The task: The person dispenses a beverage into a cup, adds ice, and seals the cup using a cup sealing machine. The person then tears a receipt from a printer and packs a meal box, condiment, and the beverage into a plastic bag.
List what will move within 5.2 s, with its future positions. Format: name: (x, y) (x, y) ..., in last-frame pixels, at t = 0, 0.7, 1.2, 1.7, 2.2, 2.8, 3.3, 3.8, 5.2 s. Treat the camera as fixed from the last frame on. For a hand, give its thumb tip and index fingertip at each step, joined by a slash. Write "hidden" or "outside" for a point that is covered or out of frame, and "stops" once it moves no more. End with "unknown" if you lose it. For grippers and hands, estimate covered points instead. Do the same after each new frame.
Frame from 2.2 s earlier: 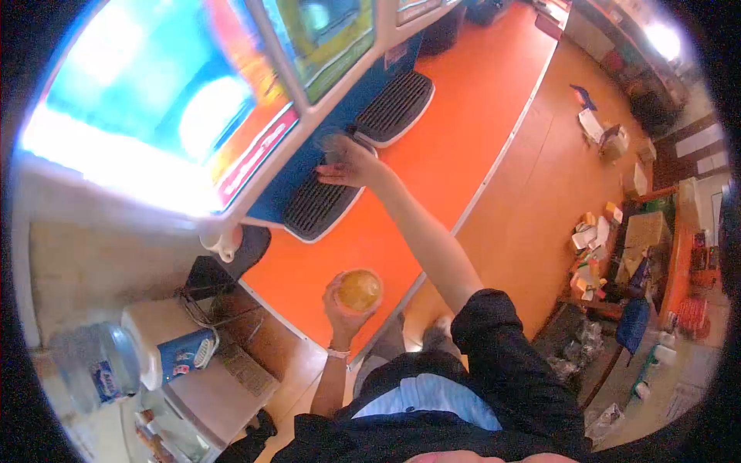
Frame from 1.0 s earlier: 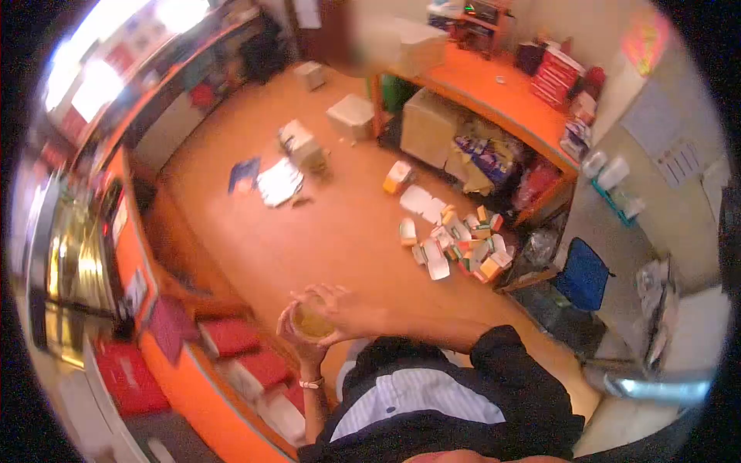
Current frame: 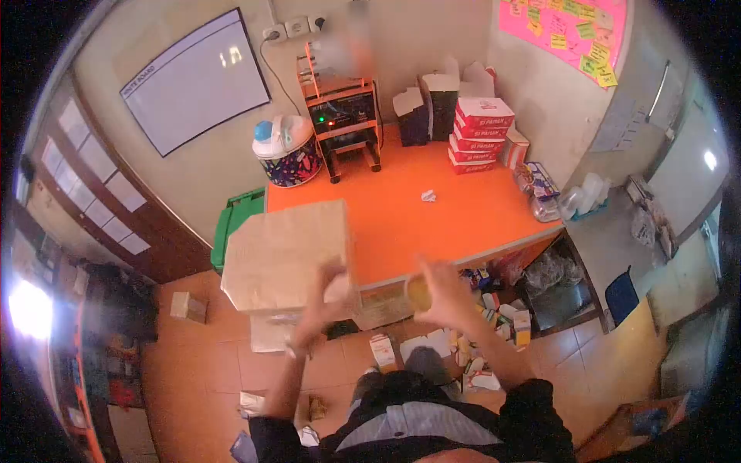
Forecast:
clear plastic cup of yellow drink: (419, 293) (387, 140) (408, 144) (407, 150) (347, 130) (343, 138) hidden hidden hidden
metal sliding cup tray of the sealer: (350, 144) (350, 144) (350, 144) (348, 144) (348, 161) (347, 153) (345, 143) stops
left hand: (355, 294)/(340, 259) (319, 124)/(304, 135) (315, 126)/(298, 133) (335, 153)/(340, 152) (340, 186)/(344, 183) (335, 172)/(348, 166) (337, 149)/(342, 146) (339, 148)/(342, 147) (359, 67)/(346, 44)
right hand: (418, 314)/(421, 258) (394, 156)/(385, 116) (413, 158)/(403, 122) (411, 162)/(402, 126) (351, 142)/(340, 113) (356, 143)/(352, 119) (395, 130)/(393, 118) (394, 130)/(392, 119) (338, 47)/(327, 49)

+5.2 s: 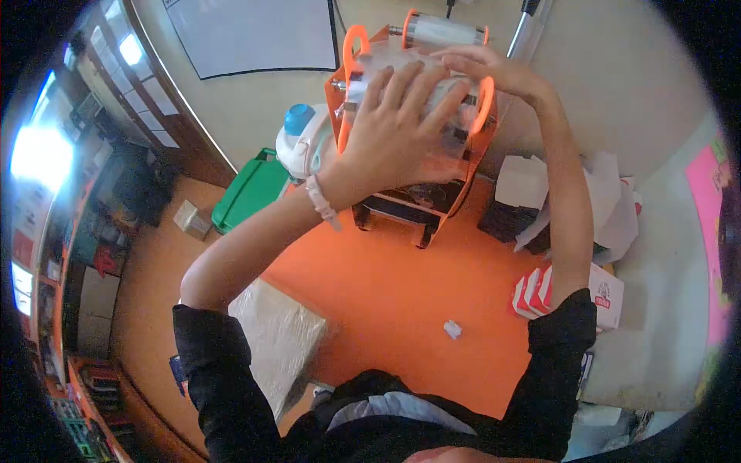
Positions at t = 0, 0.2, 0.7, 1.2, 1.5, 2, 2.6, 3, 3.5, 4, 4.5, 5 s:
metal sealer lever with black grip: (520, 25) (520, 25) (524, 25) (533, 28) (531, 28) (541, 38) (540, 39) (545, 42) (529, 46) (530, 45) (539, 62) (501, 238)
roll of sealing film with orange ends: (415, 98) (411, 109) (423, 104) (421, 100) (422, 84) (423, 97) (424, 96) (426, 92) (415, 95) (415, 95) (415, 93) (424, 91)
left hand: (466, 153)/(466, 80) (454, 123)/(482, 52) (434, 126)/(459, 71) (434, 126)/(443, 110) (449, 145)/(466, 71) (453, 129)/(482, 89) (454, 122)/(486, 95) (459, 136)/(482, 104) (395, 220)/(396, 221) (400, 229)/(398, 228) (487, 129)/(487, 94) (470, 131)/(477, 101)
right hand: (452, 61)/(432, 49) (452, 78)/(442, 64) outside outside outside outside outside outside outside outside (588, 3)/(566, 10) (504, 290)/(501, 274)

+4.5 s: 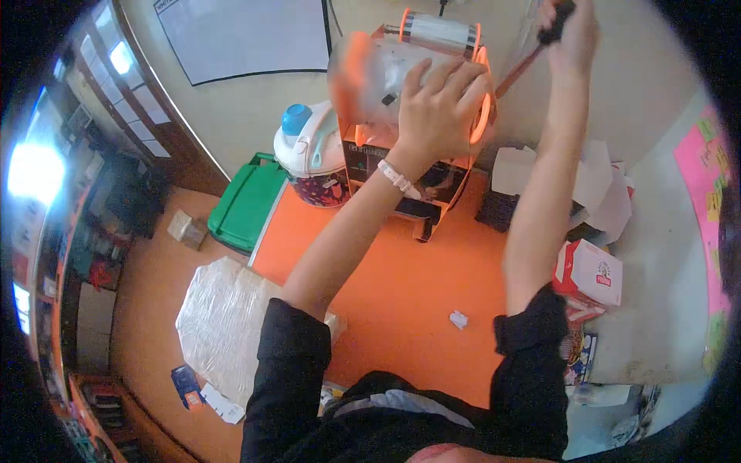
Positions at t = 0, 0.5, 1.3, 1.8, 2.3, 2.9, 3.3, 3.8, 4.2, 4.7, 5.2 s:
metal sliding cup tray of the sealer: (412, 211) (412, 211) (412, 211) (412, 211) (412, 211) (412, 211) (412, 211) (395, 210) (397, 211) (387, 242) (385, 242)
metal sealer lever with black grip: (533, 56) (507, 223) (491, 240) (499, 235) (503, 228) (532, 105) (512, 18) stops
left hand: (490, 117)/(489, 85) (474, 120)/(480, 92) (472, 126)/(479, 92) (483, 131)/(484, 94) (484, 128)/(482, 93) (469, 124)/(477, 97) (421, 195)/(395, 198) (379, 202)/(389, 197) (366, 229)/(384, 221) (350, 269)/(371, 257) (358, 250)/(377, 240)
right hand: (577, 0)/(557, 7) (517, 265)/(512, 251) (516, 270)/(504, 265) (514, 267)/(508, 255) (524, 276)/(534, 235) (582, 69)/(578, 68) outside (612, 111)/(600, 91) (519, 207)/(508, 192) (403, 249)/(404, 225) (382, 243)/(411, 198)

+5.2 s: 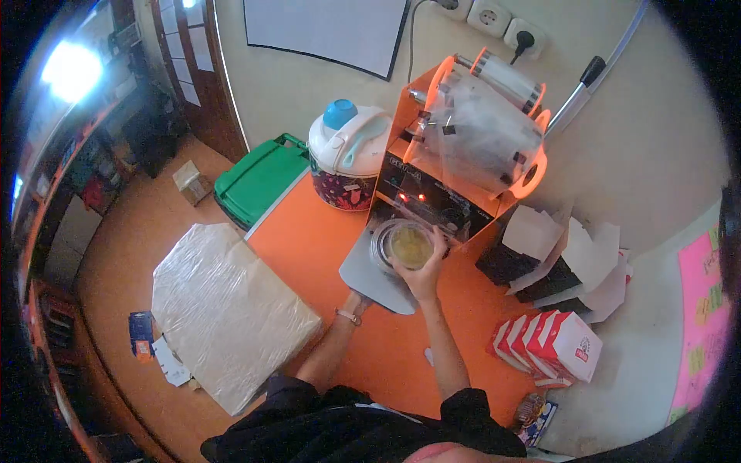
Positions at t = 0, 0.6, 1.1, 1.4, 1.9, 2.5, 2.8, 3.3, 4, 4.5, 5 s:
clear plastic cup of yellow drink: (409, 245) (430, 273) (65, 399) hidden hidden hidden hidden hidden hidden hidden hidden
metal sliding cup tray of the sealer: (387, 260) (402, 225) hidden hidden hidden hidden hidden hidden hidden hidden hidden
left hand: (359, 260)/(379, 257) (374, 231)/(410, 224) (114, 403)/(116, 365) unknown
right hand: (389, 261)/(430, 227) (439, 294)/(515, 230) (79, 405)/(65, 328) unknown

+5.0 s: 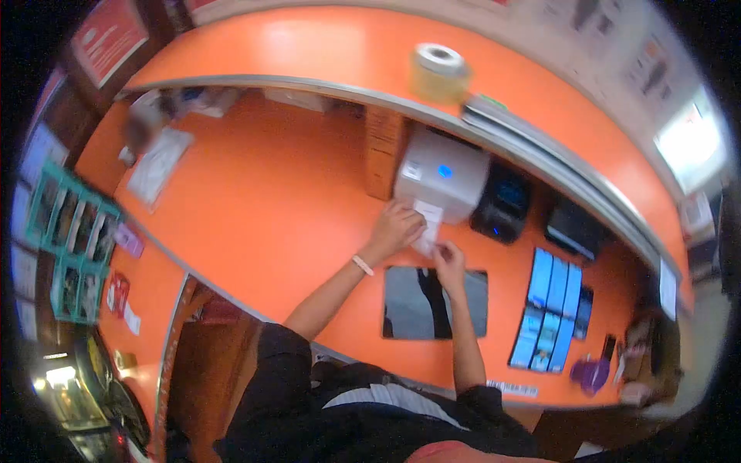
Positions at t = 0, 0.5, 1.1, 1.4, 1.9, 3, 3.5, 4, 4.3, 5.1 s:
clear plastic cup of yellow drink: (125, 361) (125, 361) (123, 358) (115, 349) stops
small white printed label: (425, 241) (233, 280) (124, 339) (110, 345) (109, 345) hidden hidden hidden hidden hidden
left hand: (421, 227)/(419, 219) (232, 300)/(224, 295) (123, 351)/(119, 355) (108, 355)/(110, 348) (103, 351)/(107, 346) (91, 353)/(85, 357) (81, 330)/(76, 329) (93, 311)/(88, 309) (95, 304)/(94, 305) (80, 337)/(85, 328)
right hand: (435, 250)/(435, 245) (242, 284)/(244, 287) (121, 336)/(121, 334) (105, 343)/(104, 337) (106, 347)/(103, 339) (90, 309)/(88, 310) (93, 310)/(92, 309) (89, 309)/(89, 307) (77, 307)/(78, 306) (65, 283)/(66, 284)

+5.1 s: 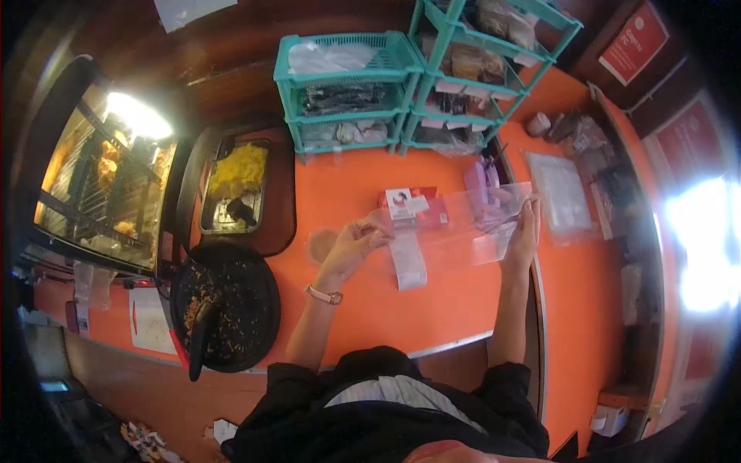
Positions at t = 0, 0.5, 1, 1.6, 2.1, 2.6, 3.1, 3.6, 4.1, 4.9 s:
clear narrow plastic bag: (457, 227) (503, 318) (477, 395) (461, 369) (466, 341) (447, 349) (457, 342) (448, 310) (505, 316) (464, 338)
left hand: (367, 229)/(389, 225) (456, 323)/(457, 322) (493, 383)/(487, 381) (459, 367)/(455, 362) (463, 342)/(460, 341) (449, 342)/(457, 334) (452, 339)/(450, 332) (463, 317)/(453, 317) (491, 304)/(495, 298) (462, 345)/(458, 337)
right hand: (527, 201)/(522, 201) (561, 296)/(562, 291) (505, 369)/(501, 370) (474, 365)/(475, 365) (475, 340)/(477, 340) (463, 330)/(462, 329) (461, 337)/(468, 338) (466, 312)/(471, 316) (518, 335)/(523, 338) (473, 352)/(477, 346)

